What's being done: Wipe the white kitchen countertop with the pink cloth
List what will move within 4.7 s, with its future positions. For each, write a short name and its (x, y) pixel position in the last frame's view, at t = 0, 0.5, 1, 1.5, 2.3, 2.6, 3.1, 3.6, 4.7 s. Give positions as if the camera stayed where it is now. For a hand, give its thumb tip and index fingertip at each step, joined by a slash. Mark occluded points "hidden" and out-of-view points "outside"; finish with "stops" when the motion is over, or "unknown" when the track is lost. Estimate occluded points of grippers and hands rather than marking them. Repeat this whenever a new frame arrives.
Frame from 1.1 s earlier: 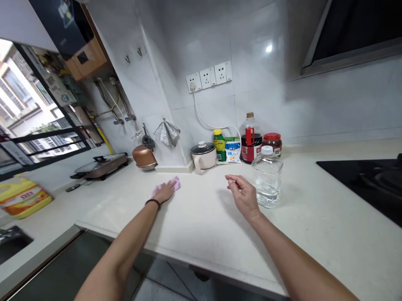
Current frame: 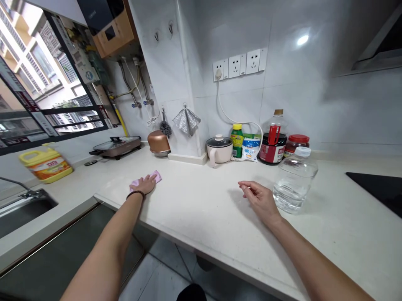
pink cloth: (146, 181) (154, 189) (196, 216) (123, 192) (170, 200) (167, 180) (141, 179) (180, 168) (145, 188)
left hand: (157, 180)/(158, 174) (165, 189)/(167, 182) (206, 225)/(214, 213) (136, 190)/(138, 184) (179, 204)/(185, 194) (175, 182)/(179, 176) (150, 176)/(149, 173) (188, 169)/(187, 164) (155, 188)/(155, 181)
right hand: (244, 187)/(239, 185) (240, 188)/(236, 186) (242, 190)/(240, 186) (241, 192)/(241, 188) (236, 196)/(235, 191) (238, 197)/(238, 192) (233, 198)/(231, 196) (231, 198)/(227, 199) (238, 195)/(233, 193)

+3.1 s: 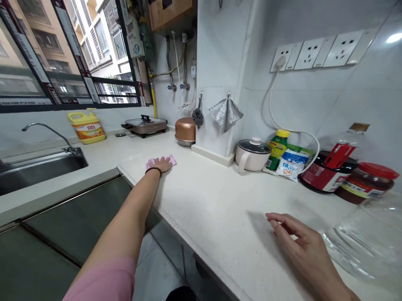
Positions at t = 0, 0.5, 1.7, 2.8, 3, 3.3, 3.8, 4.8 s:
pink cloth: (161, 163) (202, 163) (164, 174) (201, 201) (170, 182) (171, 187) (177, 194) (177, 193)
clear plastic bottle with white cap: (366, 241) (366, 241) (366, 241) (366, 241) (366, 241) (366, 241) (366, 241) (333, 216)
left hand: (171, 163)/(169, 159) (211, 167)/(210, 161) (174, 177)/(175, 170) (212, 213)/(217, 199) (181, 188)/(184, 179) (183, 194)/(185, 183) (189, 199)/(192, 188) (189, 198)/(191, 190)
right hand: (273, 225)/(267, 219) (270, 224)/(261, 221) (278, 222)/(268, 216) (278, 222)/(270, 215) (278, 221)/(271, 215) (276, 223)/(271, 214) outside (319, 231)/(343, 202)

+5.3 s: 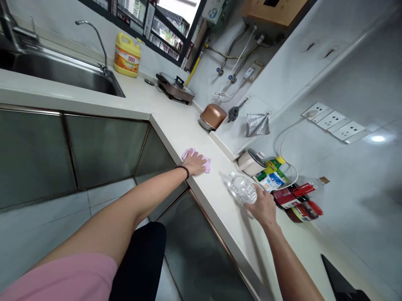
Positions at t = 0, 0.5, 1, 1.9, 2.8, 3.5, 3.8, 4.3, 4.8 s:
pink cloth: (197, 161) (196, 160) (200, 161) (251, 197) (242, 184) (231, 168) (232, 167) (231, 175) (236, 207)
clear plastic bottle with white cap: (244, 190) (305, 237) (319, 253) stops
left hand: (206, 168)/(206, 164) (205, 168)/(206, 159) (210, 170)/(208, 160) (260, 208)/(259, 199) (249, 194)/(248, 187) (238, 175)/(236, 169) (238, 173)/(236, 168) (238, 185)/(237, 177) (242, 222)/(245, 213)
right hand: (249, 202)/(255, 186) (293, 236)/(317, 238) (304, 278)/(301, 283) (279, 215)/(273, 212) (268, 214)/(263, 210) (261, 214)/(256, 210) stops

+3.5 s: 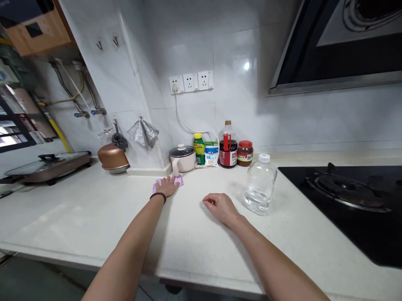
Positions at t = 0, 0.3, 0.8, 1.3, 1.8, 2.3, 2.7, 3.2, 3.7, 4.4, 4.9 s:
pink cloth: (168, 184) (169, 181) (166, 194) (175, 233) (194, 192) (199, 184) (189, 214) (159, 199) (156, 186) (147, 190) (139, 194)
left hand: (178, 183)/(175, 178) (178, 181)/(176, 177) (178, 196)/(176, 188) (188, 245)/(193, 222) (205, 198)/(205, 187) (209, 186)/(207, 178) (200, 223)/(203, 206) (167, 202)/(169, 192) (166, 186)/(164, 180) unknown

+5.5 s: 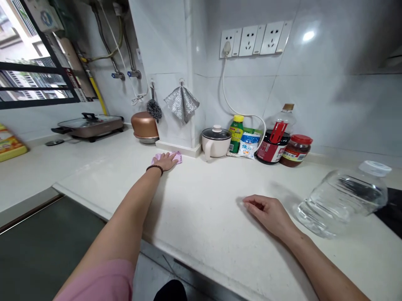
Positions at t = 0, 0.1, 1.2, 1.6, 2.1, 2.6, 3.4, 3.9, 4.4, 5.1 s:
pink cloth: (167, 159) (163, 159) (137, 205) (233, 252) (197, 179) (221, 195) (261, 236) (261, 236) (261, 236) (253, 237)
left hand: (177, 160)/(175, 154) (173, 161)/(172, 155) (152, 211)/(154, 194) (254, 288)/(256, 241) (210, 186)/(208, 174) (237, 206)/(231, 188) unknown
right hand: (247, 205)/(242, 204) (247, 205)/(242, 203) (248, 200)/(242, 200) (249, 200)/(243, 199) (250, 199)/(244, 199) (261, 188)/(255, 184) (247, 220)/(243, 215) (246, 222)/(241, 214) (244, 223)/(241, 216) (237, 231)/(227, 215)

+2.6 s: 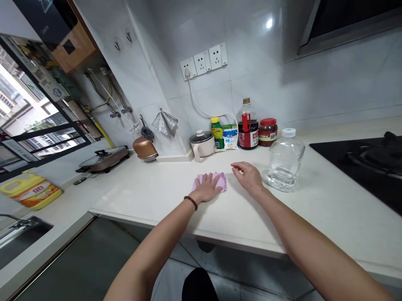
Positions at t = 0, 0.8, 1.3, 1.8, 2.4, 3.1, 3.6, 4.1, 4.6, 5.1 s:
pink cloth: (210, 183) (240, 203) (240, 203) (240, 203) (233, 204) (237, 166) (239, 157) (240, 177) (251, 216) (237, 171)
right hand: (234, 169)/(231, 167) (228, 194)/(226, 192) (228, 196)/(226, 192) (226, 197)/(227, 194) (222, 204)/(215, 195) (227, 164)/(225, 161) (229, 157)/(229, 153) (230, 177)/(227, 171) (242, 219)/(230, 210) (228, 169)/(225, 166)

